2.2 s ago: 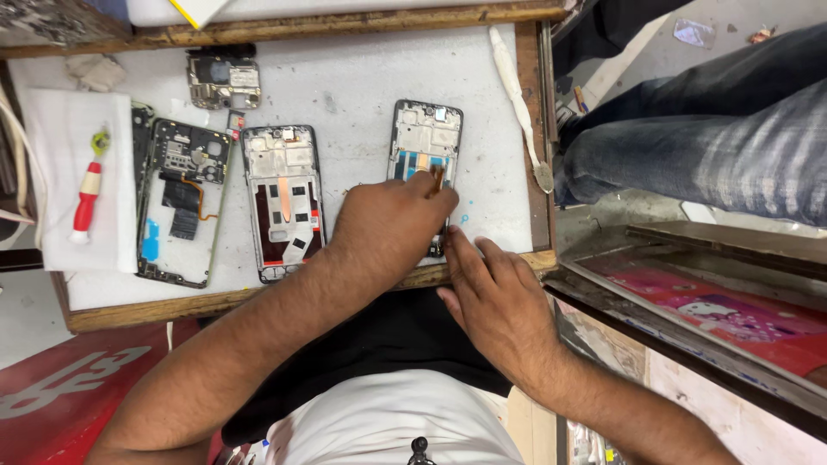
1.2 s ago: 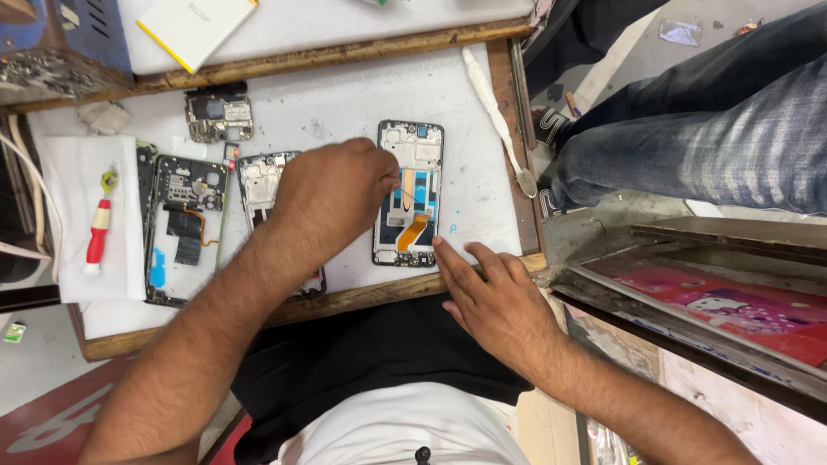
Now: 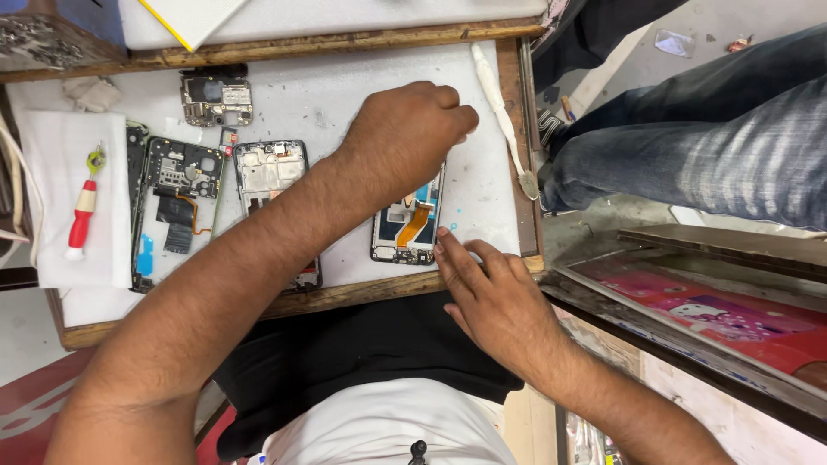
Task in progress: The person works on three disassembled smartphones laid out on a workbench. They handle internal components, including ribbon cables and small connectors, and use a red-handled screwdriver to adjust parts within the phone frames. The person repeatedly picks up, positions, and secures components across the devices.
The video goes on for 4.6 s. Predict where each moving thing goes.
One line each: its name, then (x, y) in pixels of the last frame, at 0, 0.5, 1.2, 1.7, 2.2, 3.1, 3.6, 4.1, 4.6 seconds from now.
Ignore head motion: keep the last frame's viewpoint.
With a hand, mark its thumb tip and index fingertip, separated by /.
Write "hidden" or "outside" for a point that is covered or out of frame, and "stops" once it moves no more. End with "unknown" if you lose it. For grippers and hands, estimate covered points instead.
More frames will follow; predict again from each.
left hand: (440, 136)/(456, 129) (438, 141)/(454, 130) (414, 282)/(429, 253) (417, 274)/(430, 246) (423, 272)/(430, 246) stops
right hand: (450, 313)/(443, 249) (459, 318)/(443, 251) (467, 315)/(444, 255) (475, 280)/(449, 245) (462, 259)/(438, 223) (465, 254)/(432, 228) (465, 243)/(441, 193) (466, 232)/(444, 176) (430, 227)/(435, 169)

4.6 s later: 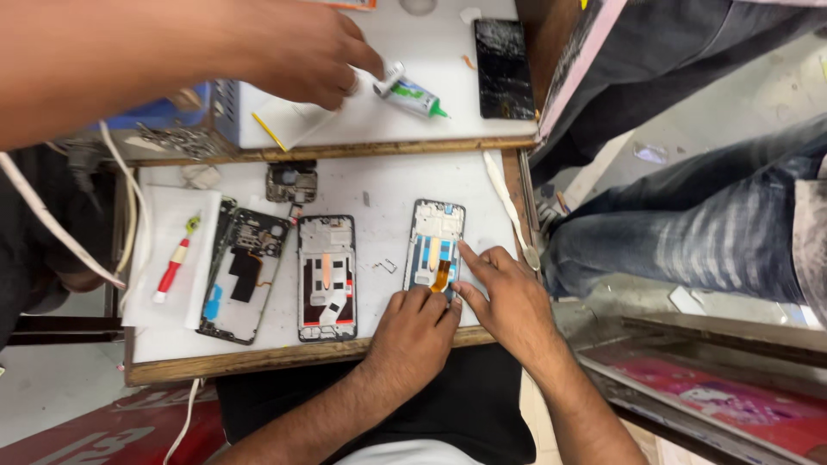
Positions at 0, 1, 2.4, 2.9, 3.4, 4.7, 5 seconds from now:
phone frame with blue tape and orange ribbon cable: (434, 253) (422, 241) (450, 267) stops
left hand: (448, 323)/(454, 303) (437, 324)/(440, 296) (441, 359)/(444, 328) (457, 352)/(454, 313) (451, 359)/(455, 319) (453, 363)/(454, 323) (454, 365)/(452, 321)
right hand: (455, 289)/(460, 242) (444, 275)/(449, 225) (475, 347)/(468, 319) (474, 348)/(470, 320) (466, 360)/(472, 321) (469, 357)/(468, 322) (482, 339)/(477, 310)

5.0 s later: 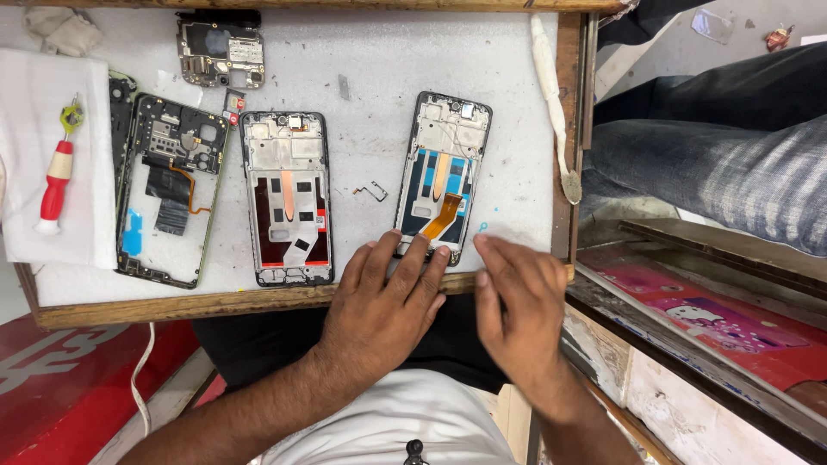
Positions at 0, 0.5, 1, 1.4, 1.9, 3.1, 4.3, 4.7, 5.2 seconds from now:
red-handled screwdriver: (58, 174) (58, 174) (58, 174) (58, 174) (64, 183) (402, 268) (413, 267) (434, 232) (414, 225)
thin black antenna wire: hidden hidden hidden hidden hidden (468, 162) (492, 184) stops
left hand: (439, 299)/(441, 251) (440, 301)/(443, 250) (438, 304)/(442, 252) (440, 304)/(438, 250) (45, 191)/(20, 167) (426, 274)/(402, 249) (414, 279)/(416, 254) (441, 255)/(423, 240) (431, 233)/(422, 235)
right hand: (476, 274)/(474, 240) (463, 287)/(464, 249) (462, 285)/(462, 250) (460, 282)/(462, 249) (460, 282)/(460, 253) (458, 279)/(461, 247) (450, 291)/(455, 256) (451, 297)/(454, 258) (447, 290)/(452, 255)

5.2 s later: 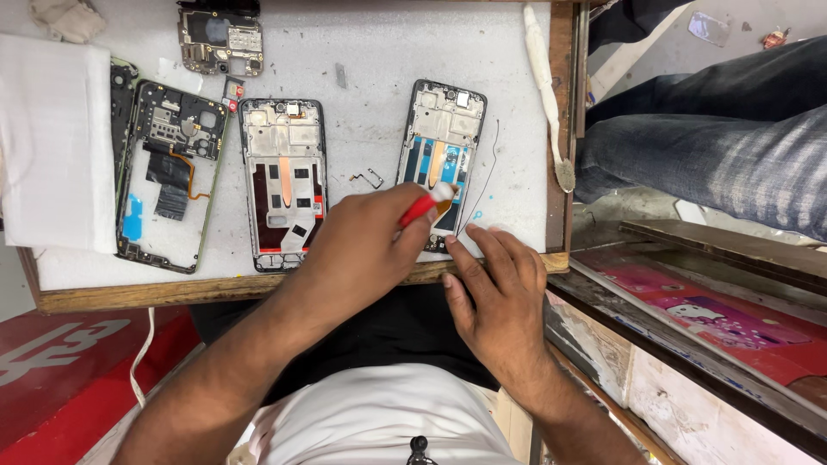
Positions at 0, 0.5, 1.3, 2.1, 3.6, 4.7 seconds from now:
red-handled screwdriver: (413, 213) (378, 253) (407, 242) (432, 235) (445, 216) (449, 215)
thin black antenna wire: (494, 165) (479, 152) (476, 158) (477, 159) (474, 155) (490, 160)
left hand: (430, 218)/(421, 221) (403, 253)/(409, 241) (419, 248)/(420, 223) (434, 248)/(430, 227) (438, 237)/(433, 223) (446, 242)/(428, 224)
right hand: (446, 276)/(451, 241) (480, 257)/(470, 227) (471, 237)/(459, 222) (467, 236)/(469, 225) (471, 240)/(464, 228) (464, 264)/(459, 240)

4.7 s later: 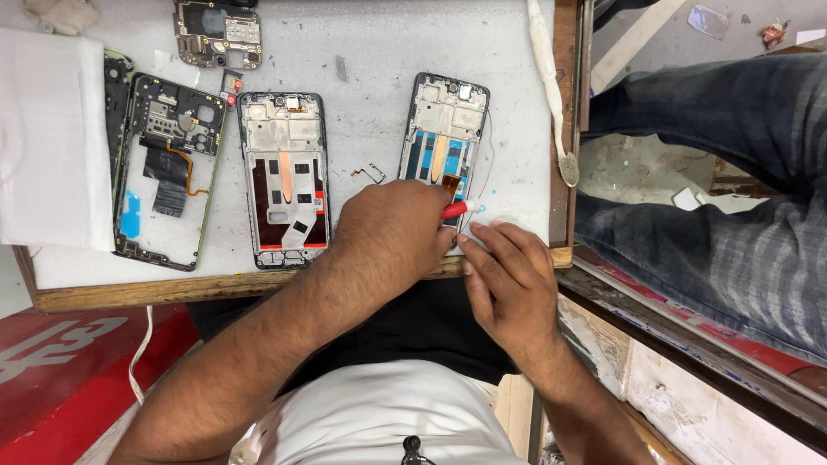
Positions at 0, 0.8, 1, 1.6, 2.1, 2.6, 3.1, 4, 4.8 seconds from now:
red-handled screwdriver: (451, 211) (452, 209) (447, 207) (463, 107) (483, 117) (459, 109) (449, 218) (456, 210) (457, 212)
thin black antenna wire: (492, 155) (471, 148) (480, 146) hidden hidden hidden hidden hidden hidden
left hand: (448, 239)/(430, 220) (452, 240)/(430, 220) (455, 214)/(439, 202) (481, 128)/(467, 121) (482, 133)/(470, 114) (477, 119)/(467, 96) (451, 235)/(435, 224) (450, 242)/(430, 227) (452, 242)/(432, 230)

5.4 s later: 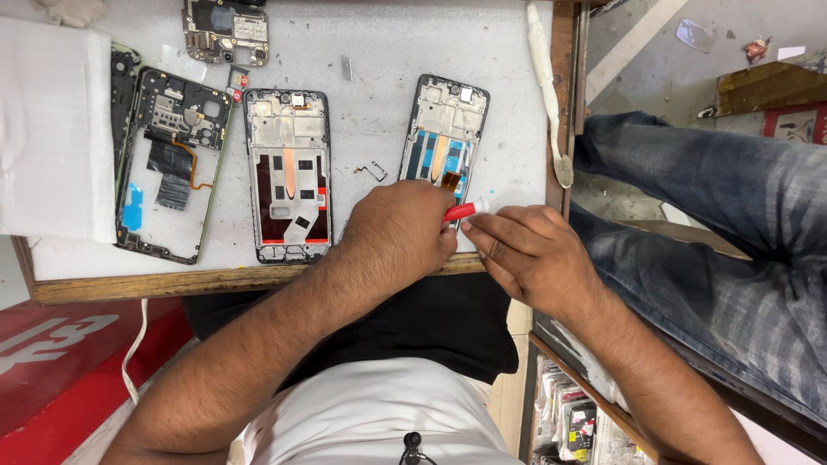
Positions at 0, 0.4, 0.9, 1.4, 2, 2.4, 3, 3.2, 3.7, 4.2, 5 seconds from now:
red-handled screwdriver: (457, 212) (457, 213) (458, 215) (458, 218) (457, 216) (458, 216) (458, 216) (459, 215) (459, 215) (454, 209) (465, 194)
left hand: (449, 240)/(431, 228) (448, 243)/(431, 229) (449, 243)/(432, 231) (448, 245)/(431, 231) (449, 247)/(432, 231) (447, 246)/(432, 231) (448, 245)/(431, 231) (448, 245)/(431, 231) (448, 247)/(431, 230) (446, 233)/(433, 224) (436, 230)/(423, 207)
right hand: (480, 257)/(466, 230) (469, 230)/(481, 236) (468, 235)/(485, 239) (468, 237)/(488, 241) (472, 235)/(476, 232) (470, 236)/(474, 233) (472, 234)/(474, 230) (470, 233)/(472, 229) stops

